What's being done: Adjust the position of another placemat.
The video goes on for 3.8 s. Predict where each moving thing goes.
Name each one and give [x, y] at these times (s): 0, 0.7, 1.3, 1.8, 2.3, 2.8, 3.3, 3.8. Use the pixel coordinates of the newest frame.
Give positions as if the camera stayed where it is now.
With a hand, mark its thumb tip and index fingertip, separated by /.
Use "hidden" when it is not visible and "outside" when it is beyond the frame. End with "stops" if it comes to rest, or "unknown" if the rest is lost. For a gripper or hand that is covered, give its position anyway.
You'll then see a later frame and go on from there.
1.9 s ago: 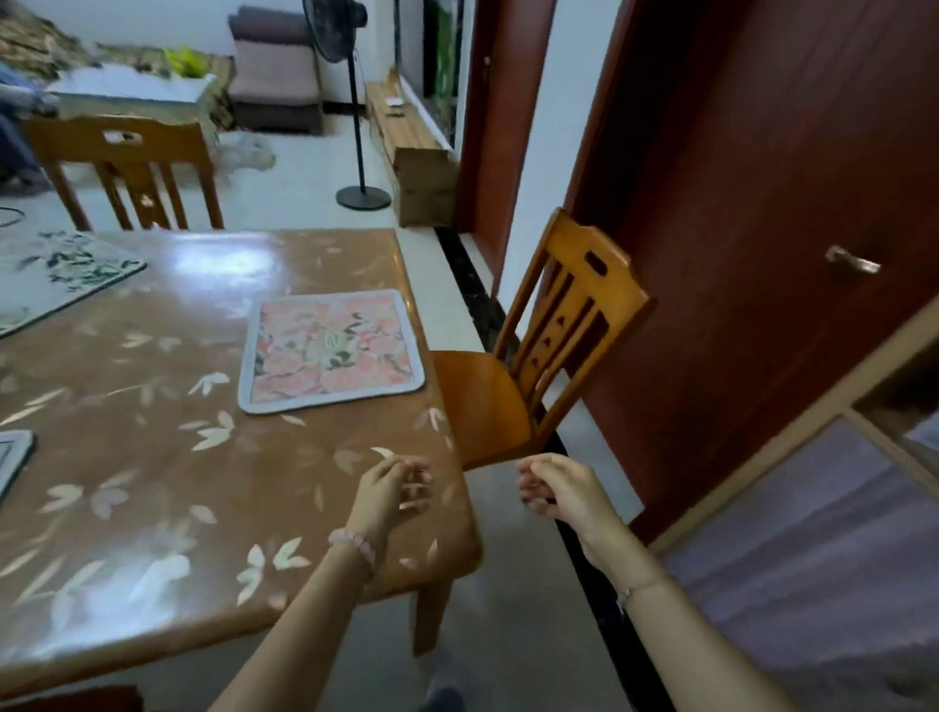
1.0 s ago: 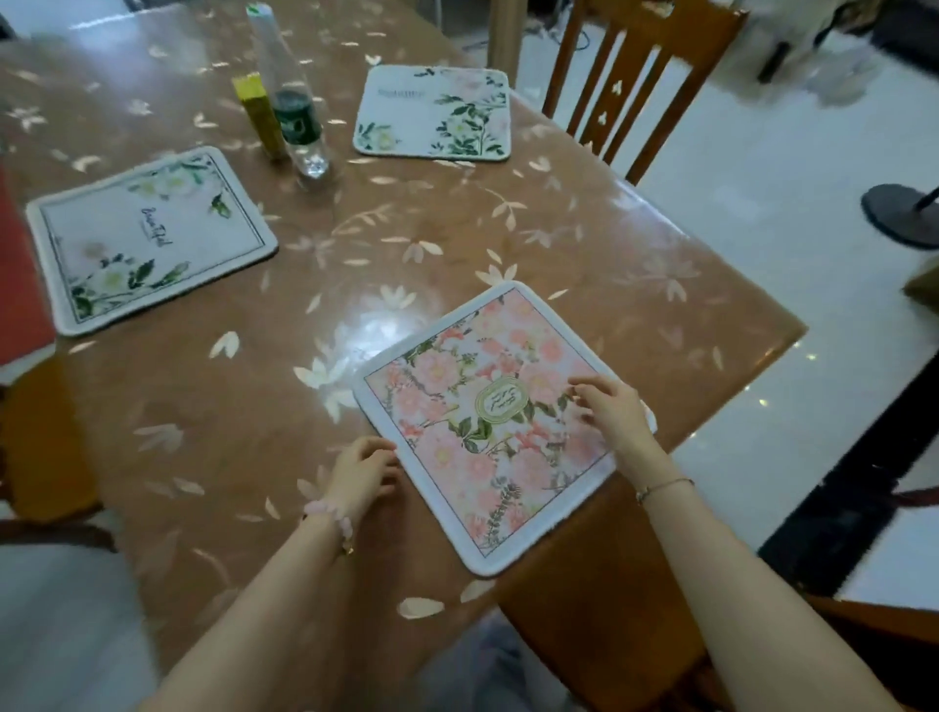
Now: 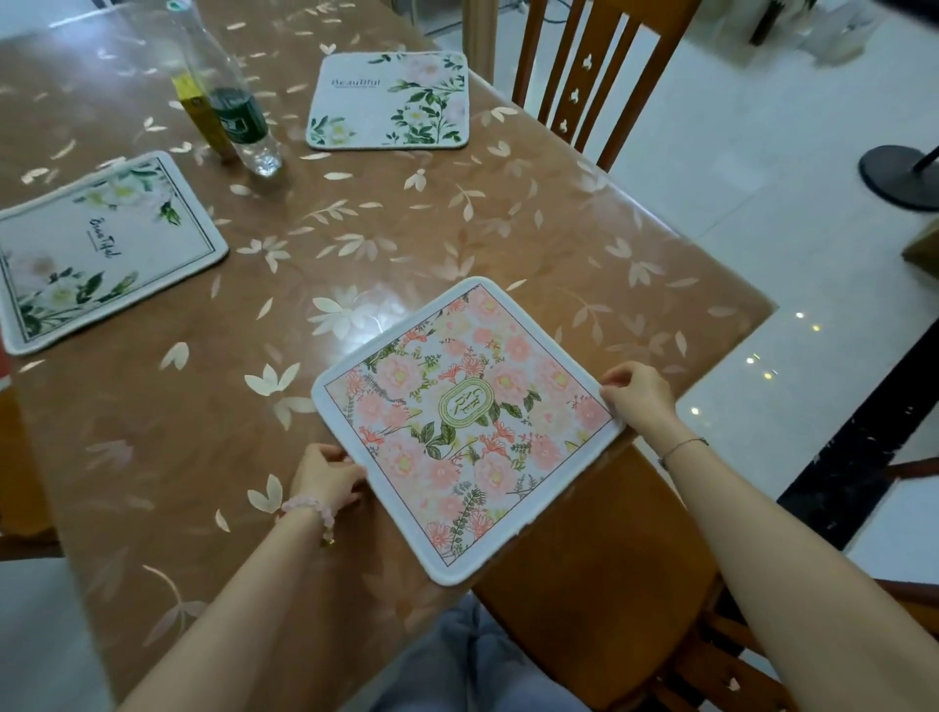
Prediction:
pink floral placemat: [467, 411] [464, 411] [482, 397] [499, 386] [511, 386] [519, 378] stops
left hand: [367, 467]/[345, 453] [380, 337]/[385, 324] [363, 407]/[360, 405] [403, 453]/[397, 452] [426, 467]/[422, 465] [432, 458]/[431, 457] [431, 455]/[427, 457] [363, 452]/[387, 467]
right hand: [604, 388]/[603, 380] [577, 473]/[583, 468] [589, 364]/[594, 353] [573, 315]/[568, 307] [604, 333]/[595, 321] [611, 329]/[601, 320] [620, 330]/[605, 321] [517, 353]/[506, 366]

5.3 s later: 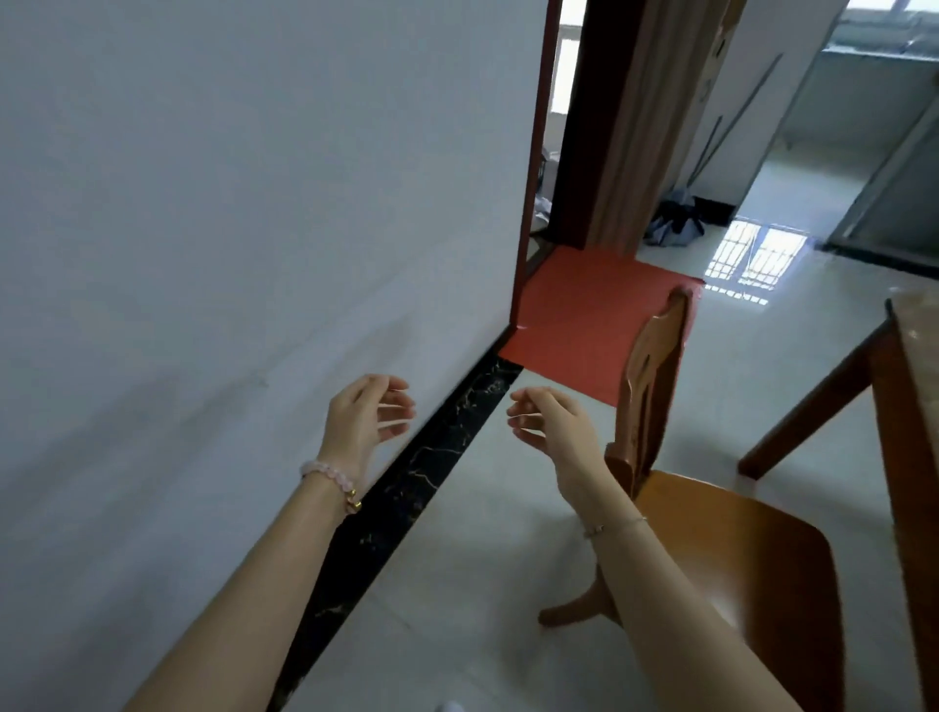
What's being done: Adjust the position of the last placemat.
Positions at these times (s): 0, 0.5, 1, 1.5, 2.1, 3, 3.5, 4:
left hand: [387, 378]/[407, 390] [477, 205]/[486, 212] [613, 140]/[620, 143] [750, 122]/[756, 122] outside outside outside outside
right hand: [526, 395]/[508, 399] [549, 233]/[536, 231] [673, 170]/[663, 169] [806, 136]/[795, 132] outside outside outside outside

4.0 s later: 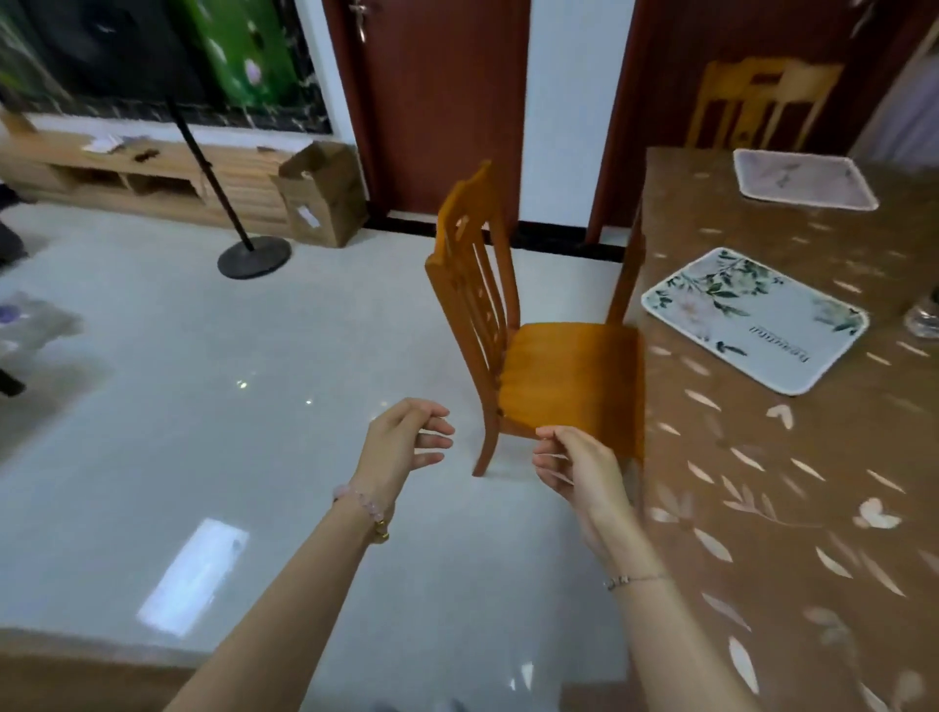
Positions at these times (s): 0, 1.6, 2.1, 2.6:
white placemat with green leaves and flowers, no border line: [754, 316] [741, 318] [735, 329] [743, 317]
right hand: [558, 431]/[537, 435] [803, 369]/[807, 356] [800, 387]/[807, 382] [865, 368]/[873, 375]

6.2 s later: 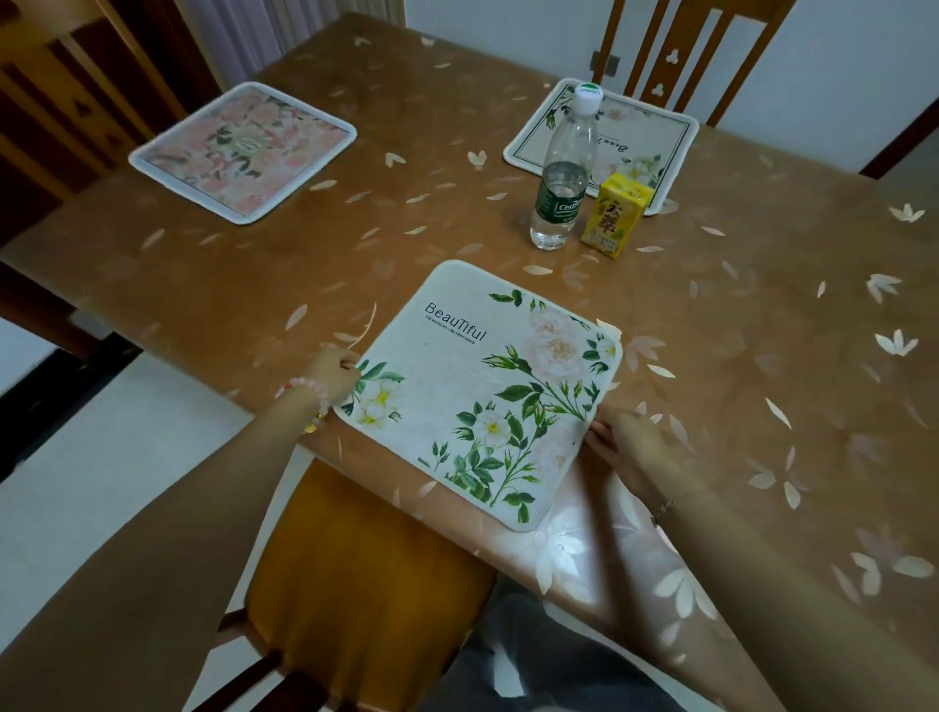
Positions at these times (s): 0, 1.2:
white placemat with green leaves and flowers, no border line: [481, 385] [451, 401]
left hand: [350, 371]/[361, 366] [327, 412]/[330, 388]
right hand: [591, 417]/[577, 404] [567, 433]/[565, 427]

